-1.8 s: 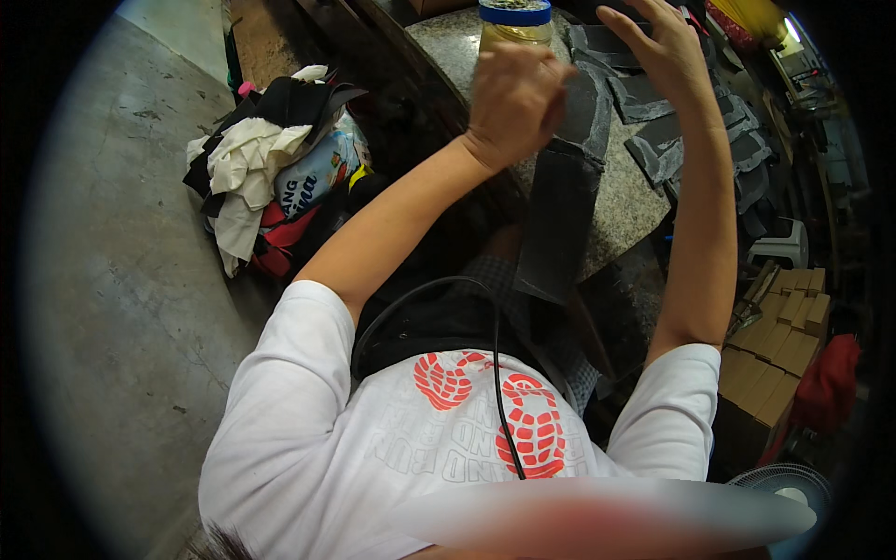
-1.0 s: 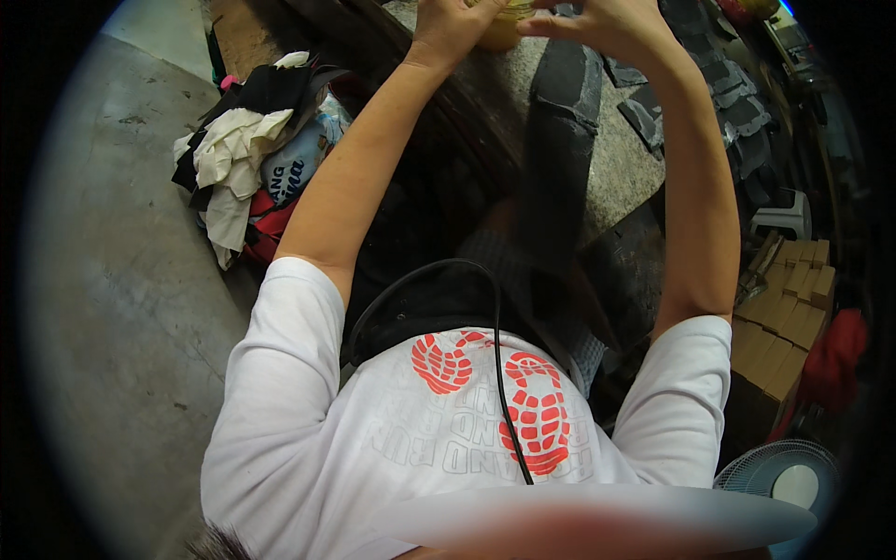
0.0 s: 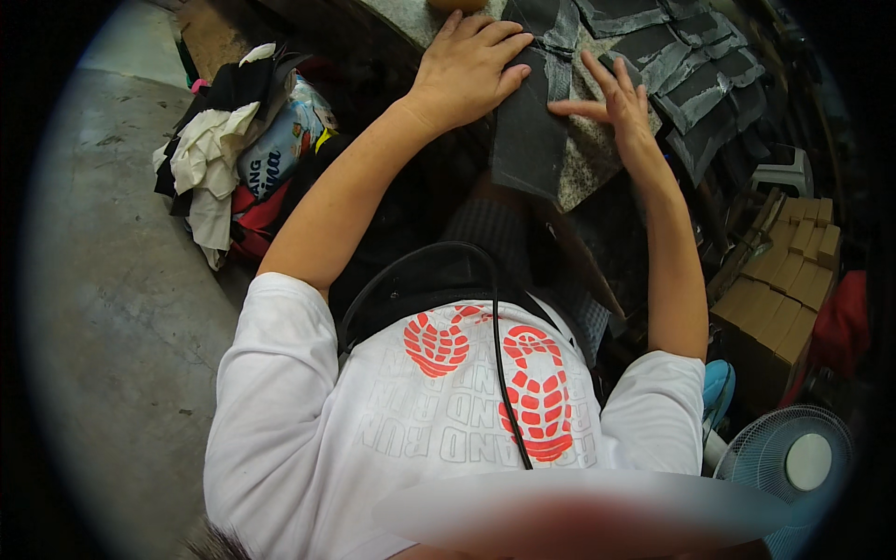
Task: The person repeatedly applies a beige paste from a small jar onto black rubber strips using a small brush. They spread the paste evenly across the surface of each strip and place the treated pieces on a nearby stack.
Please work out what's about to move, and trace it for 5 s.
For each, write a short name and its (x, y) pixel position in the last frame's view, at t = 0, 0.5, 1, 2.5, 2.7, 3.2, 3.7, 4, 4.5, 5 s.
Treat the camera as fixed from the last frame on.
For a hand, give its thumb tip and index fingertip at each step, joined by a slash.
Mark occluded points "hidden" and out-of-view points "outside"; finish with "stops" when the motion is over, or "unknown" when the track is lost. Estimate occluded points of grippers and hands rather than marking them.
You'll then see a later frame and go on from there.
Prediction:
black rubber strip: (536, 73) (541, 70) (561, 70) (551, 58) (551, 55) (611, 73) outside outside outside outside
left hand: (524, 68)/(525, 32) (535, 119)/(542, 91) (557, 111)/(551, 79) (539, 119)/(547, 99) (544, 105)/(546, 94) (560, 98)/(571, 62) (553, 83)/(562, 42) (550, 84)/(558, 47) (555, 81)/(556, 44) (541, 55)/(506, 35)
right hand: (604, 94)/(581, 55) (601, 147)/(559, 134) (658, 187)/(592, 148) (558, 177)/(566, 142) (611, 173)/(583, 153) (597, 68)/(621, 22) unknown

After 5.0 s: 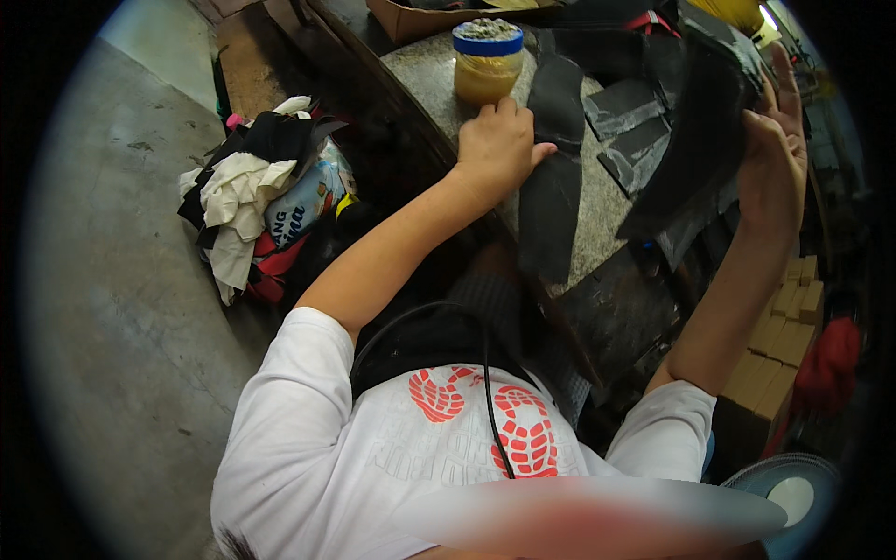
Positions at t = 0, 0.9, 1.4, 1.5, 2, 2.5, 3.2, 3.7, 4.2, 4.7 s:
blue jar lid: (487, 36) (487, 36) (480, 20) (474, 18) (502, 46) (498, 47) stops
black rubber strip: (707, 112) (506, 15) (544, 23) stops
black rubber strip: (612, 52) (612, 52) (612, 52) (612, 52) (612, 52) (626, 58) (511, 13) (453, 1) (464, 9) (464, 9)
left hand: (547, 149)/(519, 127) (537, 142)/(529, 118) (474, 25)/(462, 13) (458, 21)/(456, 14) (500, 54)/(486, 19) (620, 46)/(618, 33) outside outside (654, 81)/(644, 72) (664, 66)/(659, 57)
right hand: (746, 101)/(757, 45) outside (524, 77)/(518, 40) (489, 93)/(497, 52) (542, 161)/(558, 129) (566, 207)/(592, 150) (561, 205)/(582, 147) (569, 199)/(585, 147) (566, 201)/(583, 146) (563, 197)/(574, 149)

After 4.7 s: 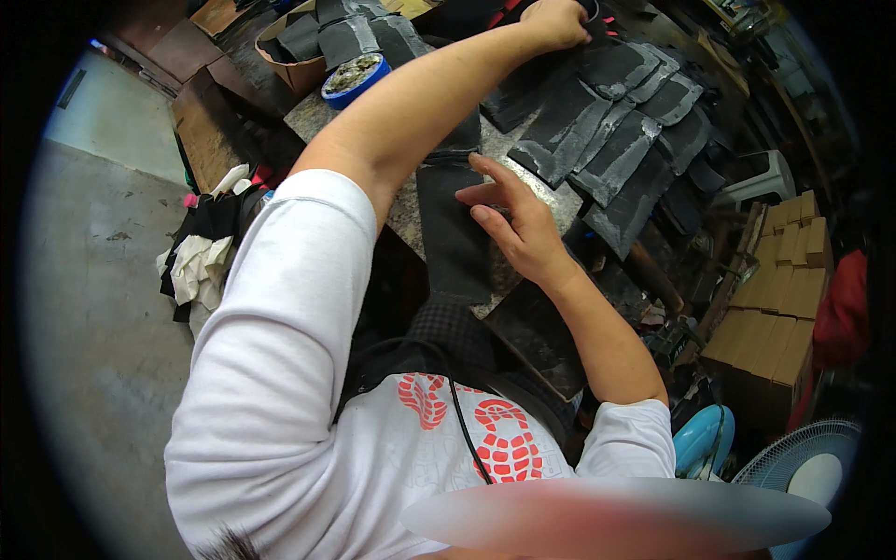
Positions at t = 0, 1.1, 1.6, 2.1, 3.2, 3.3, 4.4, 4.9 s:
black rubber strip: (451, 175) (451, 204) (458, 233) (459, 235) (452, 239) (452, 240) (461, 218) (462, 217)
left hand: (582, 29)/(576, 21) (454, 164)/(457, 130) (451, 194)/(459, 163) (453, 197)/(459, 166) (448, 188)/(461, 150) (448, 188)/(461, 150) (458, 170)/(468, 130) (462, 169)/(471, 131)
right hand: (476, 209)/(477, 155) (482, 216)/(489, 157) (496, 135)/(491, 111) (472, 139)/(463, 114) (489, 230)/(466, 218) (485, 242)/(464, 227) (509, 125)/(498, 120) (516, 100)/(509, 122)

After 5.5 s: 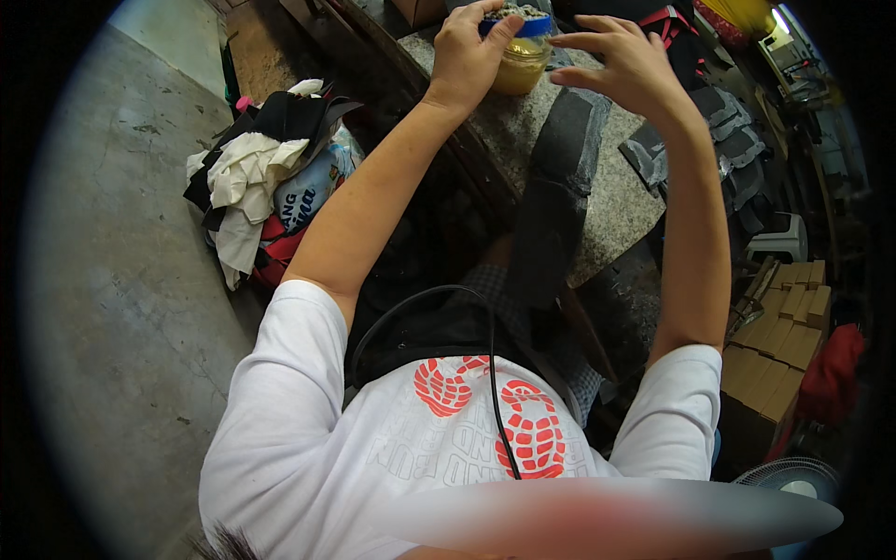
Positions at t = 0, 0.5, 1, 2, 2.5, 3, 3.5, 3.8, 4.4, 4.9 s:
blue jar lid: (518, 20) (520, 31) (516, 32) (507, 34) (522, 16) (491, 30) (460, 47) hidden hidden hidden
black rubber strip: (557, 189) (557, 189) (575, 170) (590, 156) (586, 154) (586, 154) (585, 146) (585, 147) (595, 146) (598, 149)
left hand: (513, 18)/(495, 1) (514, 23)/outside (571, 178)/(574, 129) (587, 151)/(597, 106) (510, 24)/(500, 4) (517, 47)/(516, 2) (576, 173)/(588, 137) (578, 186)/(586, 135) (589, 210)/(587, 160) (590, 209)/(586, 161)
right hand: (561, 70)/(570, 38) (552, 98)/(573, 73) (643, 172)/(607, 154) (685, 190)/(628, 171) (519, 77)/(539, 51) (633, 121)/(629, 85) (636, 180)/(605, 160) (613, 276)/(576, 252) (574, 270)/(598, 237) (570, 260)/(584, 230)

